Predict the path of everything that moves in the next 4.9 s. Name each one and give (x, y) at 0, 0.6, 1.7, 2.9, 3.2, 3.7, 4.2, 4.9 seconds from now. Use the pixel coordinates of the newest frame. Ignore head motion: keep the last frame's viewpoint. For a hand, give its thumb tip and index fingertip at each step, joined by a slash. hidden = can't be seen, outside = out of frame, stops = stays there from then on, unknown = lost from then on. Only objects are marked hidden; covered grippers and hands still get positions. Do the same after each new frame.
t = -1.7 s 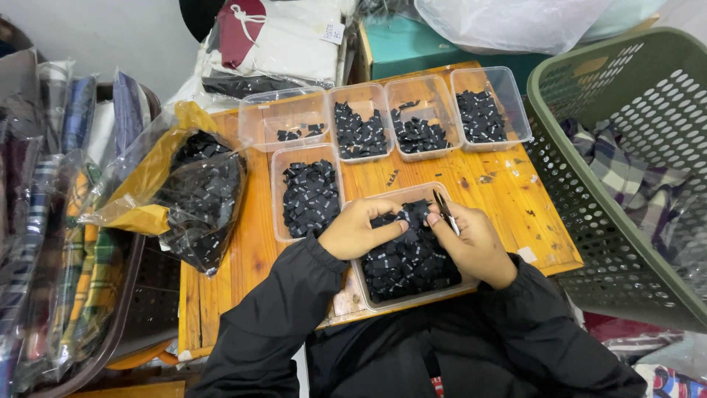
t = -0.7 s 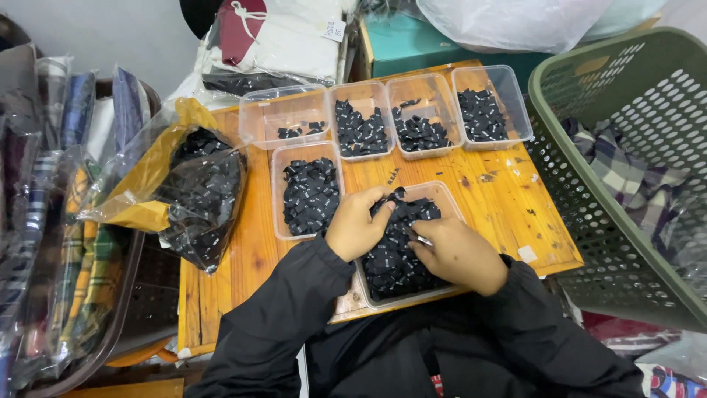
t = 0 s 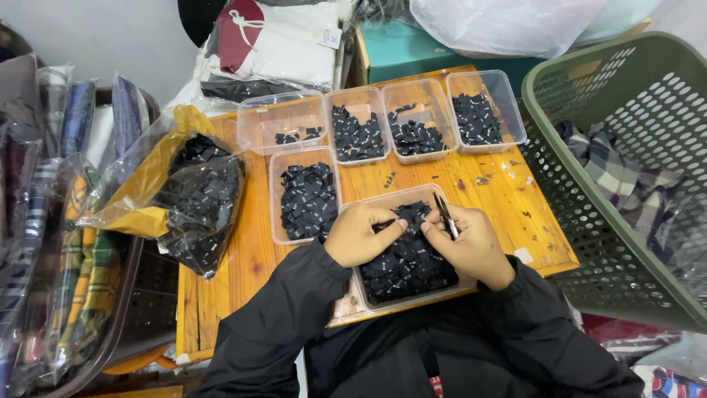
black and silver thread snips: (446, 217) (446, 221) (446, 219) (436, 227) (415, 218) stops
left hand: (402, 224)/(403, 230) (401, 226)/(410, 229) (398, 244)/(396, 245) (398, 220)/(407, 221) (394, 212)/(401, 211) (399, 216)/(407, 215) (400, 221)/(408, 220) (401, 221)/(408, 221)
right hand: (427, 226)/(424, 226) (425, 231)/(425, 231) (427, 227)/(425, 226) (440, 209)/(417, 231) (425, 210)/(422, 243) (421, 210)/(425, 245) stops

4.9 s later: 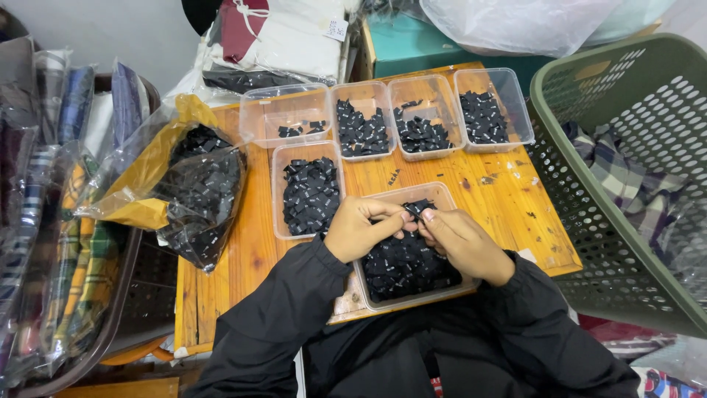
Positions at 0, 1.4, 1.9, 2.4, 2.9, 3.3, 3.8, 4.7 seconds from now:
black and silver thread snips: (420, 221) (421, 222) (421, 222) (439, 217) (443, 217) (447, 212) (442, 200) (443, 194)
left hand: (407, 218)/(414, 219) (408, 220)/(415, 218) (409, 219)/(416, 220) (407, 216)/(412, 208) (411, 224)/(414, 213) (407, 221)/(412, 218) (402, 210)/(405, 204) (410, 204)/(409, 198)
right hand: (425, 206)/(434, 242) (424, 206)/(435, 242) (424, 205)/(437, 242) (414, 230)/(416, 230) (418, 229)/(416, 226) (423, 217)/(418, 217) (413, 217)/(417, 207) (429, 201)/(425, 201)

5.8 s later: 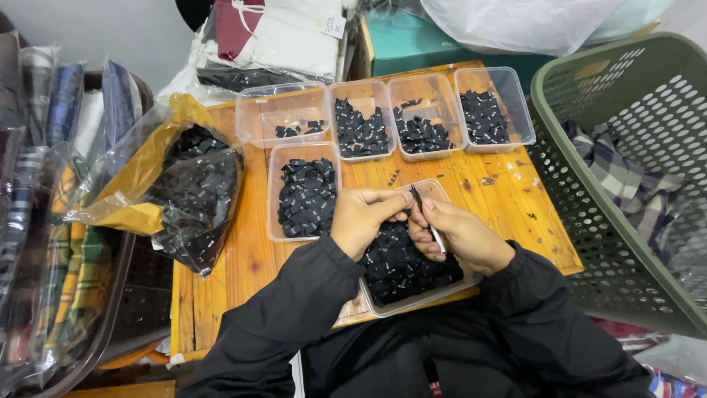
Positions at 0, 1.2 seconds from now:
black and silver thread snips: (426, 218) (447, 195)
right hand: (422, 196)/(421, 224) (420, 204)/(419, 201)

